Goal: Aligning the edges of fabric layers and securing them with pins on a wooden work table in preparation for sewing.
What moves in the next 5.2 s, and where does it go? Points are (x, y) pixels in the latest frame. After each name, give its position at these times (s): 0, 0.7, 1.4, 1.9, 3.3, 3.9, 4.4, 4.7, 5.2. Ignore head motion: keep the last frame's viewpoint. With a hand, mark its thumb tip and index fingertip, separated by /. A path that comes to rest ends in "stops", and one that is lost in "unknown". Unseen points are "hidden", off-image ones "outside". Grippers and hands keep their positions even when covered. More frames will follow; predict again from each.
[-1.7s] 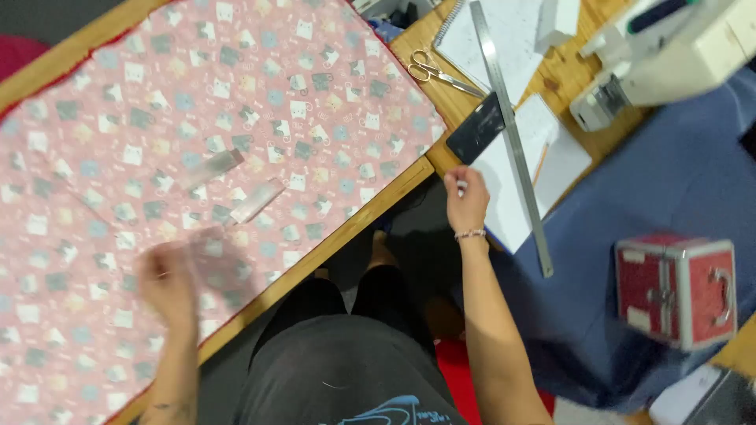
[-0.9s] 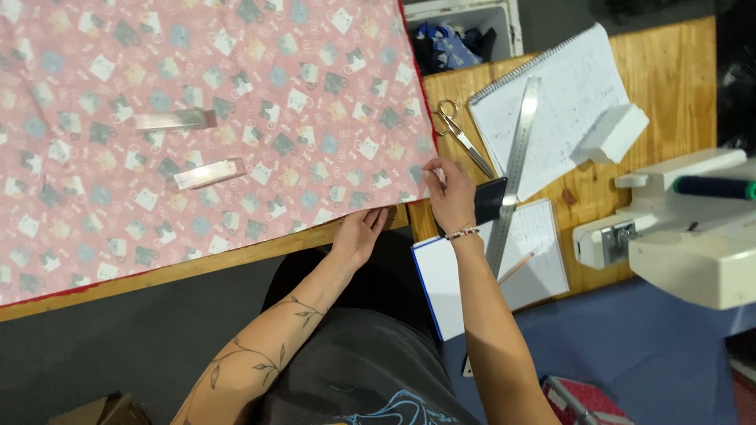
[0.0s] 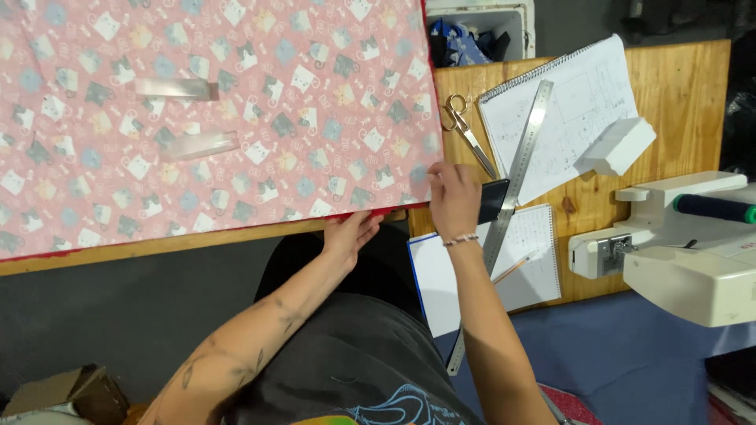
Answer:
pink cat-print fabric layered over red fabric: (201, 100) (207, 114) (164, 120) (164, 120) outside outside outside (11, 138) (6, 138)
left hand: (372, 210)/(359, 211) (394, 195)/(387, 202) (333, 219)/(333, 220) (149, 273)/(144, 269) outside outside outside outside outside
right hand: (432, 178)/(431, 174) (408, 194)/(404, 190) (404, 185)/(403, 179) (259, 222)/(253, 216) outside outside outside outside outside

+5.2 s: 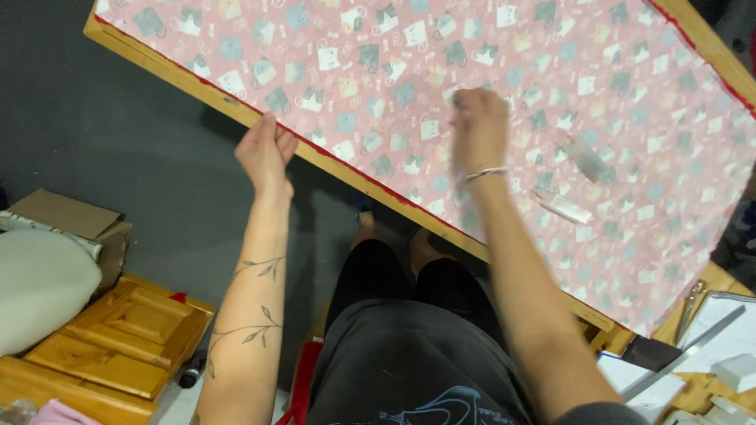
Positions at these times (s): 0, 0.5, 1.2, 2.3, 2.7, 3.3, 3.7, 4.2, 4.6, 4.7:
pink cat-print fabric layered over red fabric: (472, 112) (499, 123) (509, 131) (485, 128) (503, 134) (520, 140) (522, 142) (561, 157) (552, 158) (552, 158)
clear plastic pin box: (582, 158) (582, 158) (582, 158) (582, 158) (582, 158) (609, 175) (620, 170) (644, 115) stops
left hand: (270, 111)/(272, 113) (409, 183)/(395, 186) (416, 193)/(409, 194) (409, 193)/(406, 193) (416, 200)/(410, 197) (492, 236)/(483, 237) (489, 236)/(479, 237) (516, 241)/(503, 263) (503, 242)/(486, 238) (500, 242)/(482, 237)
right hand: (450, 122)/(454, 99) (455, 152)/(455, 153) (437, 203)/(434, 200) (421, 206)/(448, 195) (568, 126)/(575, 114) (617, 197)/(627, 179) (626, 187)/(639, 169) (647, 136)/(671, 119) (582, 179)/(588, 180) (588, 183)/(593, 184)

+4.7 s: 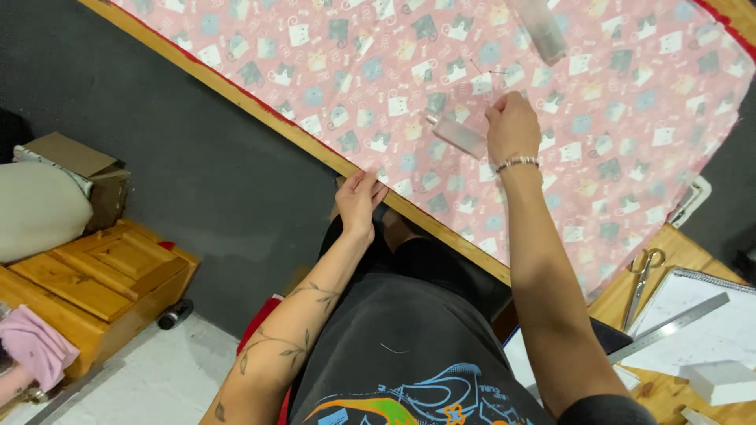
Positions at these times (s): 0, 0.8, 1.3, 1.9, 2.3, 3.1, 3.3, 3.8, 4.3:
pink cat-print fabric layered over red fabric: (437, 77) (438, 76) (439, 77) (441, 78) (445, 80) (366, 35) (350, 13) outside outside
left hand: (374, 171)/(368, 170) (385, 187)/(384, 185) (386, 181)/(381, 181) (376, 174)/(377, 176) (382, 171)/(380, 175) (138, 13)/(149, 29) outside outside outside
right hand: (487, 112)/(494, 115) (417, 176)/(414, 169) (394, 193)/(397, 188) (393, 186)/(392, 183) (386, 184)/(410, 177) outside outside outside outside

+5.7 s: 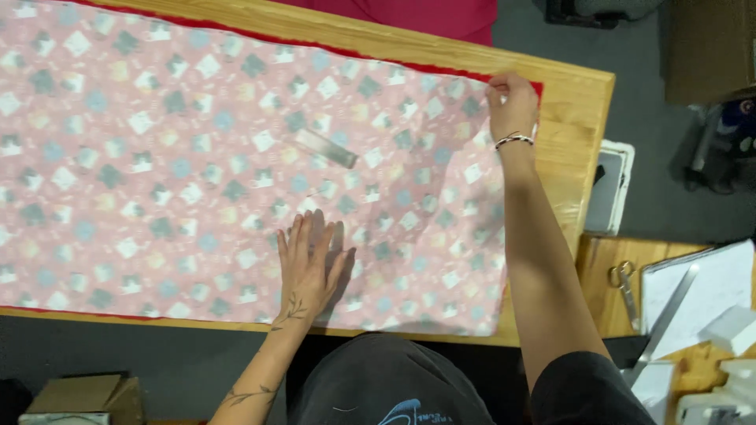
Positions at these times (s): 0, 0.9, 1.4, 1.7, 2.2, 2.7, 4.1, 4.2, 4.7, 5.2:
pink cat-print fabric layered over red fabric: (224, 183) (287, 177) (284, 173) (280, 171) (286, 176) (273, 172) (374, 181) (375, 184) (366, 190) (368, 205)
left hand: (345, 254)/(335, 226) (453, 90)/(450, 86) (440, 91)/(453, 69) (429, 69)/(438, 62) (405, 54)/(408, 53) (414, 52)/(419, 51) (539, 152)/(548, 121) (543, 161)/(549, 132) (517, 242)/(529, 208) (522, 245)/(532, 212)
right hand: (492, 91)/(491, 85) (512, 101)/(516, 93) (530, 102)/(523, 91) (527, 102)/(528, 87) (529, 100)/(529, 98) (540, 87)/(545, 88) (540, 206)/(538, 209) (546, 217)/(548, 217) (519, 226)/(528, 222) (540, 285)/(541, 279)

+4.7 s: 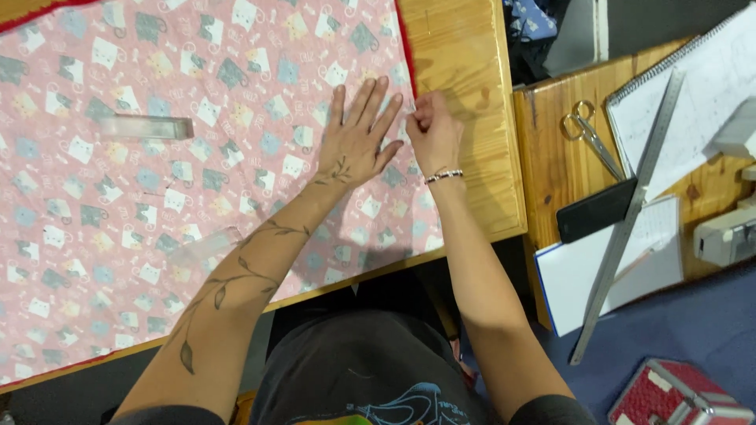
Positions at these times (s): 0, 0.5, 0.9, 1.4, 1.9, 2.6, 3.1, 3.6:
pink cat-print fabric layered over red fabric: (165, 165) (181, 180) (188, 184) (171, 191) (116, 206) (168, 163) (182, 153) (189, 158)
left hand: (405, 140)/(401, 93) (408, 143)/(405, 96) (409, 145)/(407, 100) (408, 141)/(404, 97) outside outside outside outside
right hand: (412, 118)/(417, 108) (460, 177)/(460, 169) (441, 237)/(449, 239) (472, 243)/(472, 239) (434, 229)/(442, 218) (444, 226)/(446, 225) (431, 222)/(438, 213) (427, 229)/(428, 224)

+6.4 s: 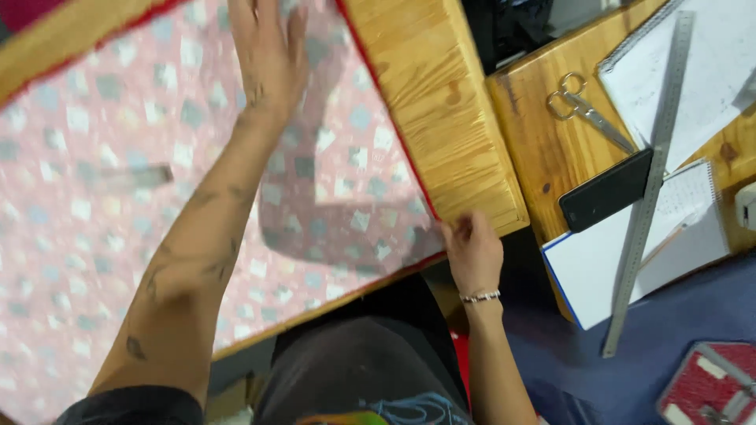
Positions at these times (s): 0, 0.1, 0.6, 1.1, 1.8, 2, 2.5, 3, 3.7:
pink cat-print fabric layered over red fabric: (177, 189) (174, 204) (107, 313) (131, 373) (194, 389) (194, 389) (216, 355) (211, 351) (206, 367)
left hand: (292, 38)/outside (282, 107)/(281, 75) (287, 292)/(245, 280) (336, 296)/(299, 273) (382, 334)/(371, 317) (370, 326)/(356, 314) (354, 308)/(329, 302) (344, 314)/(326, 302) (346, 322)/(340, 323)
right hand: (436, 223)/(458, 226) (421, 215)/(431, 212) (263, 253)/(246, 208) (361, 251)/(346, 225) (469, 171)/(466, 166) (472, 183)/(472, 178) (355, 283)/(351, 279) (354, 279)/(351, 276) (348, 286)/(347, 283)

